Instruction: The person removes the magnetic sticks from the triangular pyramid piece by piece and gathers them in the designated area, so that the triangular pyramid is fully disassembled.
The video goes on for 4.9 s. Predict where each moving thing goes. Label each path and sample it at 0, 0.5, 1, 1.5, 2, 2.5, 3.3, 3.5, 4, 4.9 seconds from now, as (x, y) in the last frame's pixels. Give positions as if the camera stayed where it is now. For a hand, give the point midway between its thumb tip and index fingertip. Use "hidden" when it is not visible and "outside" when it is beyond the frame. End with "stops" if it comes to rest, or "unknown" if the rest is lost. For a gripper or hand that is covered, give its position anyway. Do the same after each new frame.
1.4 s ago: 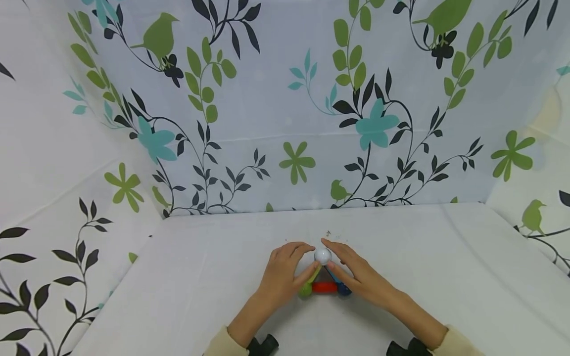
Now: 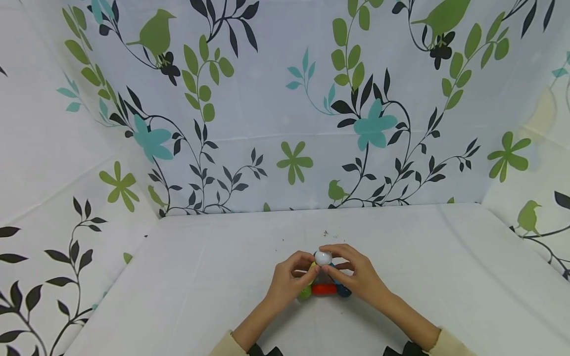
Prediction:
white magnetic ball: (323, 258) (323, 258) (324, 258) (324, 258) (324, 258) (323, 257) (325, 257) (327, 255) (337, 249) (354, 248)
light blue magnetic stick: hidden hidden hidden hidden hidden hidden hidden (337, 273) (341, 270) (348, 265)
lime green magnetic stick: (313, 272) (306, 273) (300, 271) (298, 273) stops
left hand: (313, 264) (305, 258) (295, 256) (292, 258) (291, 263) (292, 262) (307, 275) stops
right hand: (317, 259) (317, 259) (318, 259) (318, 259) (318, 259) (318, 259) (319, 258) (321, 257) (332, 249) (346, 243)

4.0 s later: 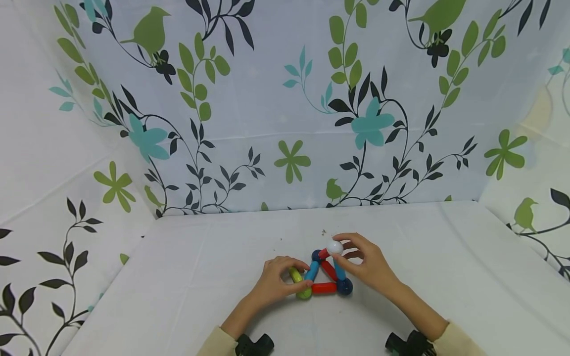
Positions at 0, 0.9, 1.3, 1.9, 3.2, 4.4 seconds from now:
white magnetic ball: (335, 248) (352, 247) (354, 252) (354, 254) (333, 272) (330, 278)
red magnetic stick: (324, 253) (334, 251) (336, 254) (336, 255) (319, 268) (315, 270)
light blue magnetic stick: (339, 269) (347, 264) (347, 268) (348, 269) (322, 284) (314, 294)
triangle of magnetic sticks and balls: (322, 278) (321, 276) (320, 276) (320, 276) (290, 281) (285, 280)
lime green magnetic stick: (297, 276) (296, 275) (295, 274) (295, 274) (270, 266) (268, 263)
left hand: (305, 275) (304, 272) (303, 272) (303, 271) (316, 276) (316, 291)
right hand: (329, 248) (344, 242) (347, 249) (346, 253) (327, 272) (322, 278)

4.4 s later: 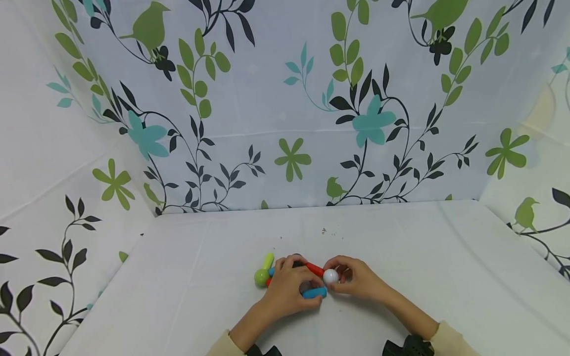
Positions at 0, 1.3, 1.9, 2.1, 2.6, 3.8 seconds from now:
white magnetic ball: (330, 277) (331, 277) (335, 270) (338, 266) (355, 254) (386, 241)
left hand: (317, 290) (316, 266) (312, 262) stops
right hand: (322, 277) (323, 276) (327, 271) (330, 265) (347, 252) (378, 240)

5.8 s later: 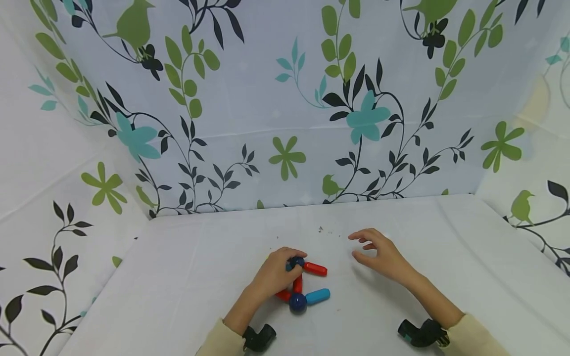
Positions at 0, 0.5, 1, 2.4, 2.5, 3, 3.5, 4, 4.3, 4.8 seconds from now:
red magnetic stick: (315, 269) (324, 272) (326, 272) (328, 273) (328, 273) (330, 273) (335, 263) (353, 264) (367, 263) (386, 261)
light blue magnetic stick: (318, 296) (329, 299) (333, 301) stops
triangle of magnetic sticks and balls: (289, 287) (298, 290) stops
left hand: (299, 262) (305, 265) stops
right hand: (346, 245) (336, 259) (325, 272) (325, 272) (325, 273) (327, 273) (333, 263) (352, 263) (365, 263) (384, 261)

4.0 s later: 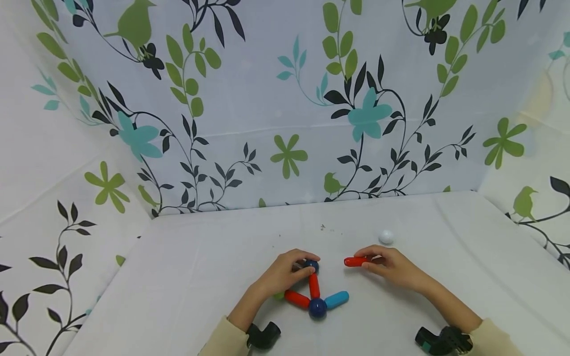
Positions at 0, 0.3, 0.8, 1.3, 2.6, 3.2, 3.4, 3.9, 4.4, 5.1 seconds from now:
red magnetic stick: (355, 261) (370, 260) (388, 258) (403, 254) (406, 235) stops
right hand: (354, 261) (367, 260) (386, 258) (401, 252) (404, 234) (401, 235) (401, 233) (395, 239) (378, 254) (357, 271)

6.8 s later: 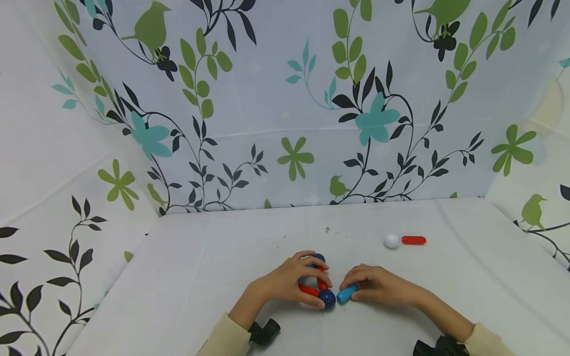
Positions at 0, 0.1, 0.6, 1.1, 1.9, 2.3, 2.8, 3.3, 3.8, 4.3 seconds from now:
light blue magnetic stick: (348, 293) (349, 292) (364, 282) (388, 273) (412, 261) (418, 257) (423, 255) (423, 255) (423, 255) hidden
right hand: (342, 291) (343, 290) (357, 282) (379, 273) (405, 260) (412, 257) (417, 254) (417, 251) (411, 249) (389, 262)

